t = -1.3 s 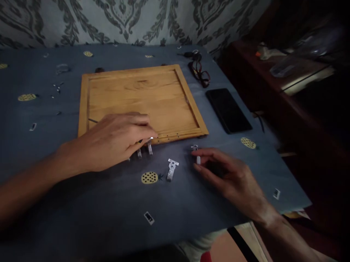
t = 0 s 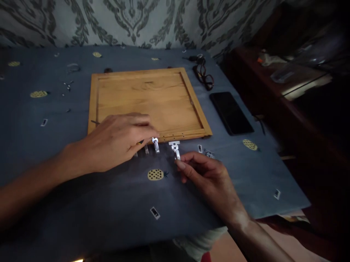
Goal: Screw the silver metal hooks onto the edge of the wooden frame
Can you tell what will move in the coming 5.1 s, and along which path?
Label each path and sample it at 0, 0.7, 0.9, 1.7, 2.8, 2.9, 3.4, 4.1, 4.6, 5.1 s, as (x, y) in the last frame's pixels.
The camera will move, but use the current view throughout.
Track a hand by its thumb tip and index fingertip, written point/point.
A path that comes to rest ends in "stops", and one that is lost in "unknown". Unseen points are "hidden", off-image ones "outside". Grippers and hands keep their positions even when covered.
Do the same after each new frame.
silver metal hook: (176, 149) (166, 138) (166, 137) (167, 135) (170, 134) (170, 135) (170, 134) (167, 134) stops
yellow and black screwdriver: (97, 123) (102, 117) (107, 115) (112, 114) (116, 110) (116, 110) (115, 111) (115, 115) stops
left hand: (154, 136)/(156, 142) (151, 129)/(155, 135) (152, 130)/(157, 136) (150, 133)/(156, 139) (150, 134)/(159, 135) (151, 134)/(159, 135) (151, 138)/(158, 136) (150, 135)/(156, 136) stops
right hand: (175, 160)/(177, 165) (167, 148)/(169, 156) (167, 147)/(170, 156) (168, 145)/(169, 156) (169, 146)/(172, 158) (168, 146)/(171, 157) (169, 146)/(172, 157) (167, 149)/(167, 146) (172, 152)/(162, 142) (171, 152)/(163, 141)

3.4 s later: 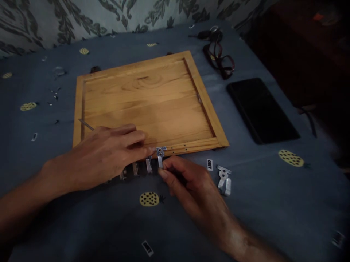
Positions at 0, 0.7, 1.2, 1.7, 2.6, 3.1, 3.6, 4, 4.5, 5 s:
yellow and black screwdriver: (91, 128) (93, 131) (93, 132) (94, 132) (84, 136) (86, 135) (88, 135) (89, 135) (88, 128) hidden
left hand: (141, 156)/(151, 151) (137, 153)/(148, 152) (139, 155)/(147, 154) (139, 156)/(148, 154) (141, 152)/(146, 151) (138, 150)/(143, 153) (141, 153)/(141, 155) (141, 151)/(139, 156) (121, 124)/(132, 127) unknown
right hand: (162, 168)/(166, 184) (161, 170)/(161, 166) (167, 173)/(153, 162) (167, 173)/(155, 161) (165, 172)/(152, 161) (163, 173)/(153, 163) (163, 172)/(155, 161) (164, 173)/(150, 159) (164, 172)/(154, 161) (164, 173)/(153, 162)

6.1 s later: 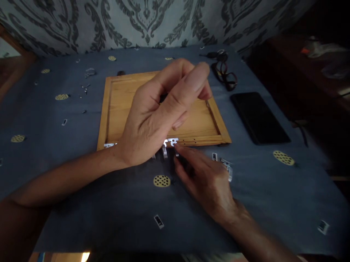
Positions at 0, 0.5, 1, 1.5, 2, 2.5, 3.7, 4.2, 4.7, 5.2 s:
silver metal hook: (174, 143) (174, 143) (177, 152) (174, 144) (177, 155) (177, 153) (175, 143) stops
yellow and black screwdriver: (164, 100) (174, 102) (182, 107) (168, 140) (187, 113) hidden (188, 100) (188, 100) (158, 132) (165, 125)
left hand: (210, 64)/(200, 108) (219, 81)/(219, 105) (226, 95)/(237, 103) (237, 60)/(199, 96) unknown

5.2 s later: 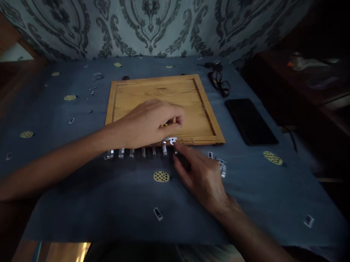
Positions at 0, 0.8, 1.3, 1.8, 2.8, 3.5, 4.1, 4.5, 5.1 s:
yellow and black screwdriver: (166, 124) (152, 102) (152, 94) (167, 109) (174, 114) (173, 108) (188, 94) (192, 88) (202, 83)
left hand: (176, 126)/(176, 131) (193, 92)/(179, 118) (199, 78)/(186, 112) (214, 90)/(199, 122) (229, 98)/(203, 128) (213, 89)/(197, 121) (244, 48)/(212, 114) unknown
right hand: (178, 154)/(170, 147) (177, 155)/(170, 146) (178, 154)/(169, 146) (178, 155)/(171, 147) (178, 154)/(172, 145) (181, 156)/(172, 150) (178, 157)/(169, 155) stops

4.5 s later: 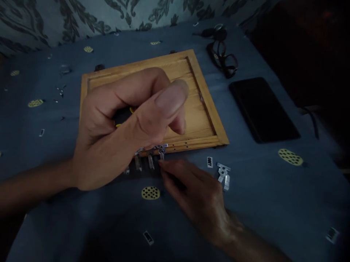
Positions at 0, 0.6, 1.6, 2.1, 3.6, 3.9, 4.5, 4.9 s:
yellow and black screwdriver: (124, 117) hidden (136, 138) (147, 136) (53, 136) (34, 146) (109, 117) (100, 126)
right hand: (166, 171)/(157, 171) (167, 171)/(157, 171) (169, 168)/(158, 161) (167, 169)/(156, 163) (162, 168)/(154, 164) (161, 168)/(154, 162) (162, 169)/(155, 163) (166, 172)/(158, 159)

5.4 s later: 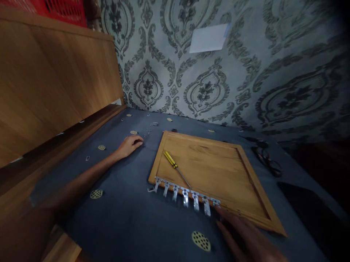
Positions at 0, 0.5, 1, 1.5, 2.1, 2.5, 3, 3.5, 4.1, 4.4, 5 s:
silver metal hook: (216, 205) (219, 206) (221, 204) (224, 206) (223, 209) (223, 207) (224, 207) (221, 206) stops
yellow and black screwdriver: (175, 166) (175, 166) (175, 166) (175, 166) (175, 166) (175, 166) (175, 166) (177, 167) (176, 165) (182, 167) (268, 206)
left hand: (143, 144)/(143, 140) (149, 148)/(143, 147) (227, 199)/(224, 200) (217, 199)/(220, 202) (217, 201)/(217, 205) (217, 200)/(219, 204) (215, 200)/(218, 203) (180, 159)/(173, 156) (169, 161)/(170, 157) (172, 162)/(169, 159) (273, 186)/(264, 186)
right hand: (221, 222)/(215, 207) (223, 221)/(214, 209) (226, 221)/(216, 213) (229, 220)/(218, 219) (229, 220)/(217, 218) (227, 220)/(217, 218) (229, 220)/(218, 217) (225, 221)/(214, 212) stops

